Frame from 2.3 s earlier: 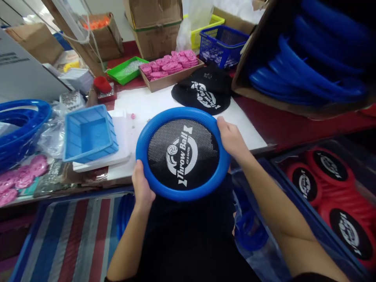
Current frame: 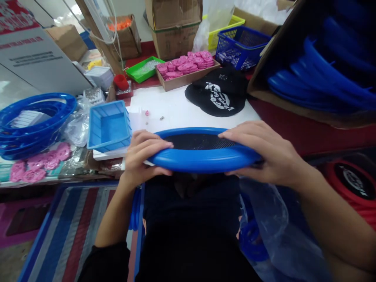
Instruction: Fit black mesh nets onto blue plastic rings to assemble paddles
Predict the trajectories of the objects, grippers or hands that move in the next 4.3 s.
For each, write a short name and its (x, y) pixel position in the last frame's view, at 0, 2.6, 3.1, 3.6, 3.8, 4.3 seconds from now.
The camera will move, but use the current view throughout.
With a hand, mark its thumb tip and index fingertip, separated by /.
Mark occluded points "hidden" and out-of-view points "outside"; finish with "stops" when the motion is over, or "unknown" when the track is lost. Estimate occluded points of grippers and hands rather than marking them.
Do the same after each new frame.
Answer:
blue paddle with black mesh: (201, 146) (254, 160) (180, 174) (187, 172) (184, 172) (163, 156)
left hand: (171, 177)/(167, 146) (202, 170)/(201, 158) (157, 187)/(159, 192) (167, 200)/(149, 185) (166, 215)/(166, 196) (168, 186)/(128, 176)

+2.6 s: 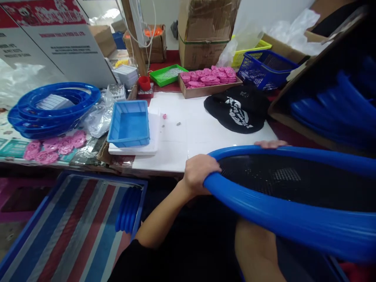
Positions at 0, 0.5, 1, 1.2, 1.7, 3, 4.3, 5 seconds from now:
blue paddle with black mesh: (297, 186) (197, 183) (197, 182) (195, 181) (183, 161) (190, 126) (193, 131) (190, 131)
small silver button battery: (179, 124) (179, 124) (178, 125) hidden hidden (216, 154) (214, 164) (213, 160)
left hand: (231, 185)/(228, 171) (172, 192)/(172, 198) (173, 207)/(155, 187) (171, 222)/(172, 202) (184, 194)/(147, 175) (175, 130)/(164, 96) (174, 147)/(165, 111) (168, 148)/(161, 115)

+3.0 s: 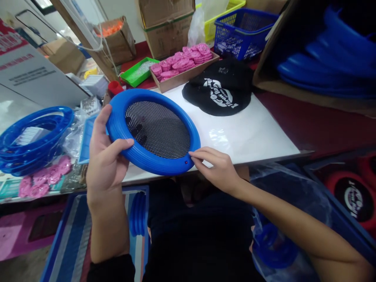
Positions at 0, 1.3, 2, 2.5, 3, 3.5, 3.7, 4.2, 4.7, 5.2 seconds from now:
blue paddle with black mesh: (154, 131) (158, 135) (157, 135) (157, 135) (157, 131) (182, 124) stops
small silver button battery: (190, 154) (195, 162) (194, 158) (200, 161) (206, 155) hidden hidden hidden hidden hidden
left hand: (135, 141)/(111, 106) (139, 159)/(112, 126) (136, 160)/(113, 129) (136, 164)/(112, 132) (134, 162)/(114, 138) (155, 129)/(153, 119) (167, 134)/(167, 128) (197, 155)/(197, 145) (197, 156)/(195, 154) (205, 151)/(198, 145)
right hand: (195, 158)/(184, 156) (193, 163)/(199, 163) (193, 161)/(190, 159) (200, 162)/(196, 164) (204, 155)/(204, 157) (221, 140)/(217, 142) (220, 141)/(214, 142) (218, 142)/(215, 143) stops

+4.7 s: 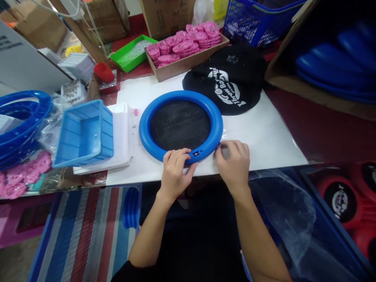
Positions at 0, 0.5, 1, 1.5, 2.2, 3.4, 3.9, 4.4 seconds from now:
blue paddle with black mesh: (181, 126) (181, 125) (179, 74) (187, 118) (188, 71) (180, 68) hidden hidden
left hand: (195, 161)/(193, 160) (204, 156)/(197, 148) (116, 96)/(137, 85) (150, 130)/(154, 126) (178, 148)/(187, 140) (183, 146)/(180, 141) unknown
right hand: (220, 147)/(217, 147) (221, 146)/(218, 145) (221, 146)/(218, 146) (216, 147)/(220, 129) (216, 115)/(211, 113) (224, 117)/(211, 113) (207, 144)/(195, 140) (193, 145)/(187, 142)

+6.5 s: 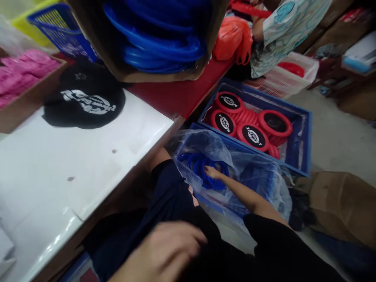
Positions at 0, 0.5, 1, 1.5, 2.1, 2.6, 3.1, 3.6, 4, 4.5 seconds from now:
blue plastic ring: (214, 174) (213, 171) (211, 167) (210, 163) (34, 236) (52, 229) (59, 223) (52, 198) (38, 207) (38, 207)
thin silver wire: hidden hidden hidden hidden hidden hidden hidden (135, 211) (144, 247) hidden
left hand: (189, 258)/(202, 254) (132, 171)/(132, 156) (130, 172)/(131, 159) (177, 172)/(174, 161) (82, 254)/(68, 238) (88, 245)/(92, 226) (140, 226)/(144, 224) (112, 213)/(113, 221) (148, 255)/(157, 243) (193, 216)/(194, 211)

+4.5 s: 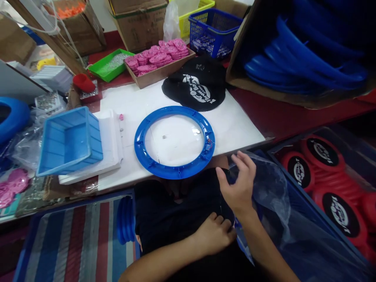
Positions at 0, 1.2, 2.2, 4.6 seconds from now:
blue plastic ring: (175, 142) (163, 147) (153, 146) (179, 147)
left hand: (230, 234)/(231, 229) (181, 167)/(188, 162) (190, 167)/(187, 159) (182, 182)/(187, 178)
right hand: (218, 170)/(224, 159) (199, 166)/(200, 170) (192, 161)/(189, 159) (211, 201)/(208, 186)

